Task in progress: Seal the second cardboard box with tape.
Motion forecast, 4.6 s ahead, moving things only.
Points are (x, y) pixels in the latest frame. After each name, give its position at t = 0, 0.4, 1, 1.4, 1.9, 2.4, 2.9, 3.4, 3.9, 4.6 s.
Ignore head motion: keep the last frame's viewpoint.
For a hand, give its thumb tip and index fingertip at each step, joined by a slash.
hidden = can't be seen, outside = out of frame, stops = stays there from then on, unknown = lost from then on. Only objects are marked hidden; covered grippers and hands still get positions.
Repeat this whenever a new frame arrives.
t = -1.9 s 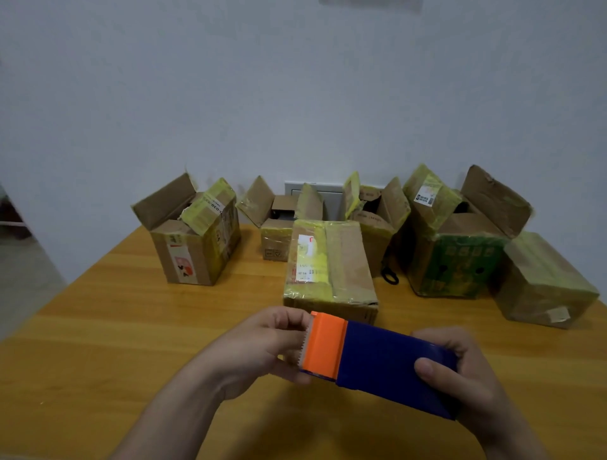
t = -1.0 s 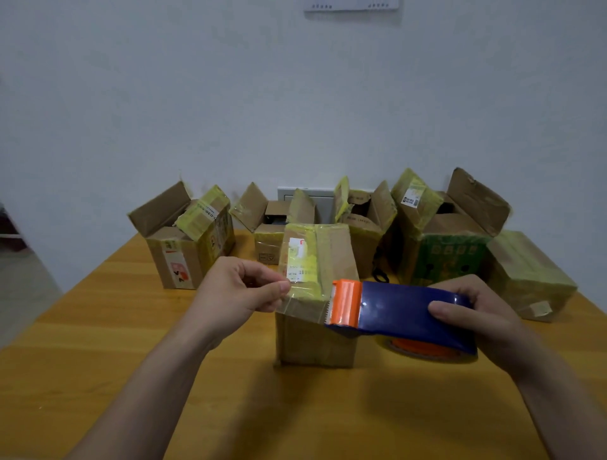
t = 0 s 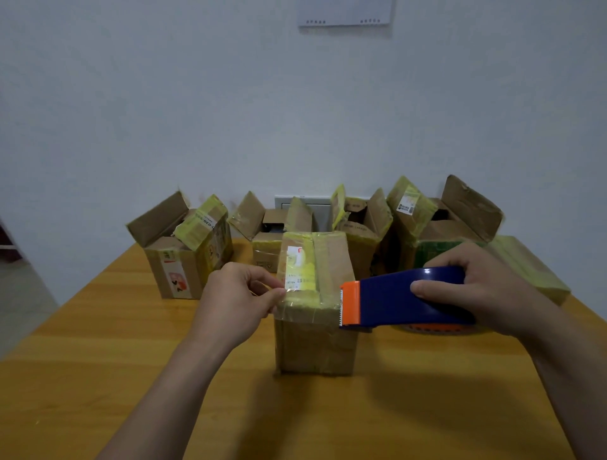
blue and orange tape dispenser: (410, 300) (405, 297) (404, 295) (405, 295) (440, 300) (421, 300) (427, 324) (420, 277) (373, 242) (370, 263)
left hand: (284, 286)/(285, 287) (288, 291)/(285, 289) (284, 258)/(296, 242) (348, 276)/(332, 247) (354, 282)/(335, 249) (360, 282)/(337, 249) (365, 282)/(337, 251) (358, 293)/(326, 241) (316, 281)/(288, 242) (329, 294)/(314, 293)
right hand: (406, 278)/(415, 298) (401, 280)/(407, 296) (401, 277)/(407, 292) (408, 273)/(411, 295) (442, 280)/(459, 305) (407, 284)/(422, 291) (411, 308)/(435, 324) (434, 266)/(429, 297) (383, 243)/(381, 275) (372, 264)/(363, 284)

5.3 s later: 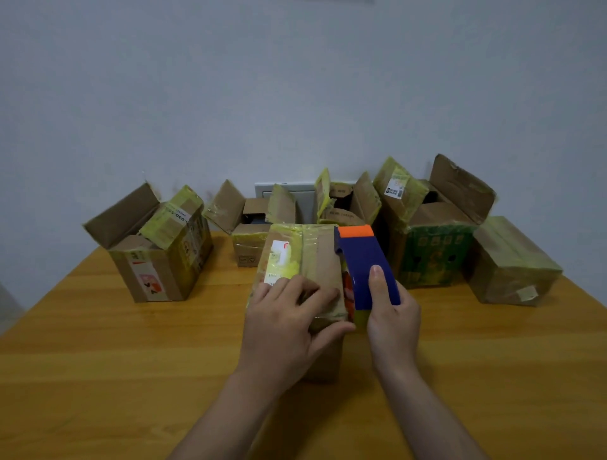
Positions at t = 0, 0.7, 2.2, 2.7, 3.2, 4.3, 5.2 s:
blue and orange tape dispenser: (366, 269) (375, 296) (370, 308) (369, 322) (424, 300) (379, 268) (392, 283)
brown cardboard box with yellow tape and white label: (301, 302) (305, 305) (305, 305) (299, 311) (286, 329) (290, 313) (294, 313)
left hand: (351, 320)/(330, 291) (332, 328)/(336, 283) (315, 336)/(313, 305) (352, 337)/(312, 321) (238, 316)/(238, 297) (219, 263)/(220, 267) (232, 287)/(218, 261)
right hand: (379, 270)/(362, 275) (389, 298)/(370, 299) (383, 305)/(363, 310) (384, 321)/(362, 322) (445, 295)/(415, 304) (372, 276)/(373, 283) (387, 285)/(382, 296)

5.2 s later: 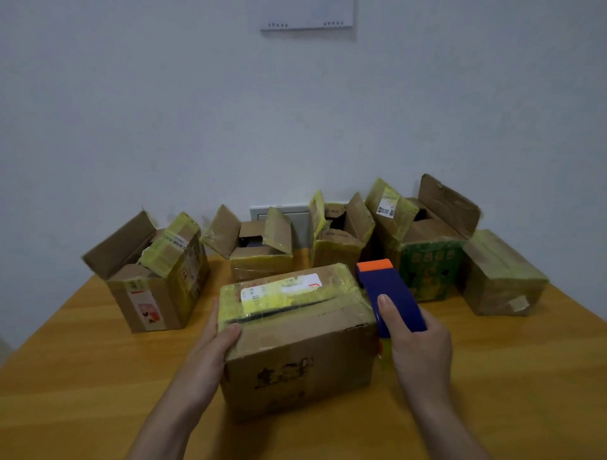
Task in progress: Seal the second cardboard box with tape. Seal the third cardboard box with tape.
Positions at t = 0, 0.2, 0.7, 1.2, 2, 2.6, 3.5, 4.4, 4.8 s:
blue and orange tape dispenser: (391, 301) (392, 303) (389, 328) (399, 335) (406, 340) outside outside (583, 299) (575, 321)
brown cardboard box with yellow tape and white label: (298, 336) (297, 337) (266, 342) (267, 341) (279, 346) (501, 384) (513, 365) (470, 313) (471, 317)
cardboard box with green printed side: (424, 249) (424, 249) (424, 249) (424, 249) (424, 249) (424, 249) (419, 243) (385, 183) (315, 308)
left hand: (235, 313)/(219, 287) (239, 313)/(220, 285) (373, 328)/(328, 277) (360, 316)/(331, 302) (269, 303)/(247, 280) (454, 336)/(429, 297) (423, 274)/(423, 219) (404, 244)/(404, 138) (345, 365)/(335, 262)
right hand: (387, 303)/(382, 315) (389, 304)/(383, 318) (390, 327)/(383, 330) (404, 331)/(396, 335) (407, 339)/(402, 337) (566, 355)/outside (563, 363)/outside (509, 298)/(568, 308) (518, 314)/(557, 329)

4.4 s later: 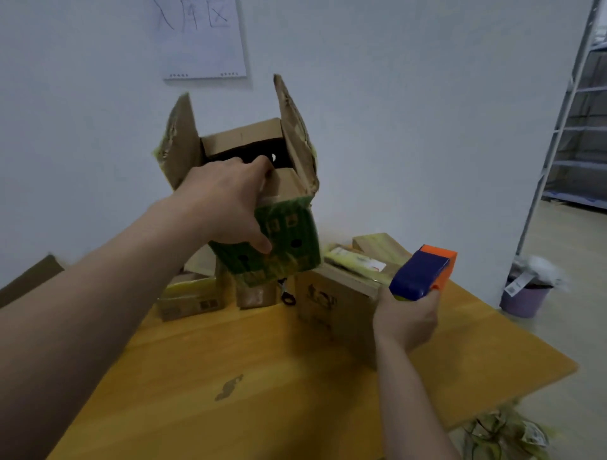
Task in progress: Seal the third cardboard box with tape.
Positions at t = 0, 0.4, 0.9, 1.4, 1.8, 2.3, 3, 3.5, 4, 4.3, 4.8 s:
blue and orange tape dispenser: (422, 274) (417, 291) (408, 324) (327, 348) (329, 300) (310, 269) (320, 287) (337, 292) (353, 296) (356, 301) (349, 274)
brown cardboard box with yellow tape and white label: (349, 299) (350, 300) (338, 309) (329, 275) stops
cardboard box with green printed side: (254, 204) (211, 315) (233, 347) (232, 340) (228, 337) (219, 336) (226, 333) (238, 330) stops
left hand: (276, 250)/(269, 169) (241, 357)/(231, 273) (269, 379)/(244, 331) (268, 367)/(237, 317) (260, 366)/(229, 300) (245, 359)/(232, 279) (274, 286)/(258, 243) (271, 287)/(275, 276) (296, 294)/(310, 259) (298, 293)/(312, 270) (293, 292)/(311, 269)
right hand: (379, 282)/(415, 283) (383, 293)/(410, 300) (372, 343)/(392, 340) (317, 393)/(328, 375) (318, 338)/(329, 325) (290, 285)/(305, 282) (305, 310)/(318, 294) (354, 280)/(339, 283) (374, 288)/(359, 288) (378, 291)/(362, 290) (377, 263)/(358, 266)

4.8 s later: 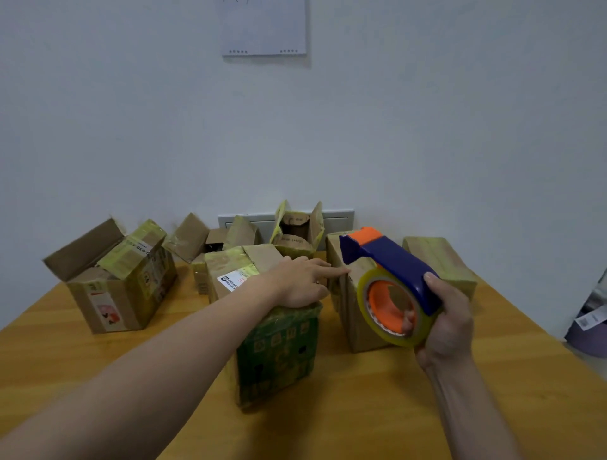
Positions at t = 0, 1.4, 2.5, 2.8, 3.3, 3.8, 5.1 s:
blue and orange tape dispenser: (391, 283) (269, 259) (247, 269) (244, 269) (241, 270) (284, 269) (266, 275)
cardboard box with green printed side: (266, 322) (232, 347) (239, 344) stops
left hand: (326, 290)/(348, 267) (235, 288)/(215, 270) (191, 271)/(210, 283) (189, 272)/(192, 285) (189, 285)/(187, 297) (182, 286)/(177, 308) (189, 305)/(170, 327)
right hand: (426, 276)/(403, 274) (294, 238)/(277, 247) (261, 251)/(252, 263) (258, 246)/(248, 259) (248, 242)/(248, 264) (281, 240)/(288, 264) (238, 251)/(265, 266)

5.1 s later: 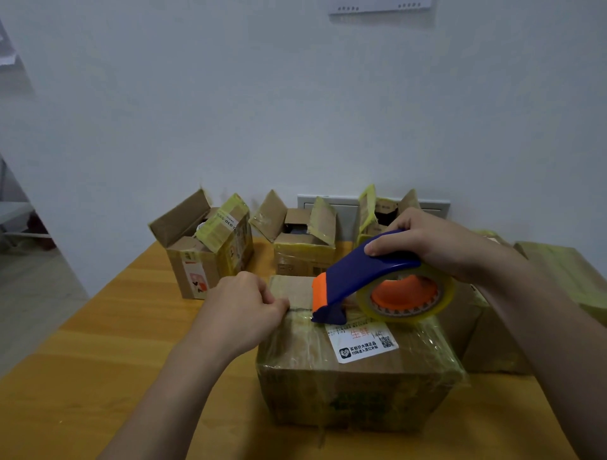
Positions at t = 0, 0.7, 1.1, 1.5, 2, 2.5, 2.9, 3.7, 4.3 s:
blue and orange tape dispenser: (387, 277) (382, 277) (361, 278) (306, 272) (313, 272) (316, 275) (329, 278) (369, 281) (402, 285)
cardboard box with green printed side: (354, 353) (354, 353) (336, 353) (286, 341) (295, 336) (299, 344) stops
left hand: (289, 294)/(271, 315) (333, 332)/(312, 262) (315, 383)/(299, 263) (267, 375)/(261, 256) (279, 334)/(265, 259) (255, 254)/(257, 271) (263, 257)/(255, 263) (300, 265)/(289, 255) (315, 265)/(309, 251)
right hand: (360, 246)/(379, 265) (356, 244)/(376, 264) (336, 239)/(361, 260) (282, 230)/(305, 248) (291, 231)/(297, 256) (297, 229)/(311, 262) (311, 231)/(318, 261) (345, 237)/(354, 263) (375, 242)/(389, 268)

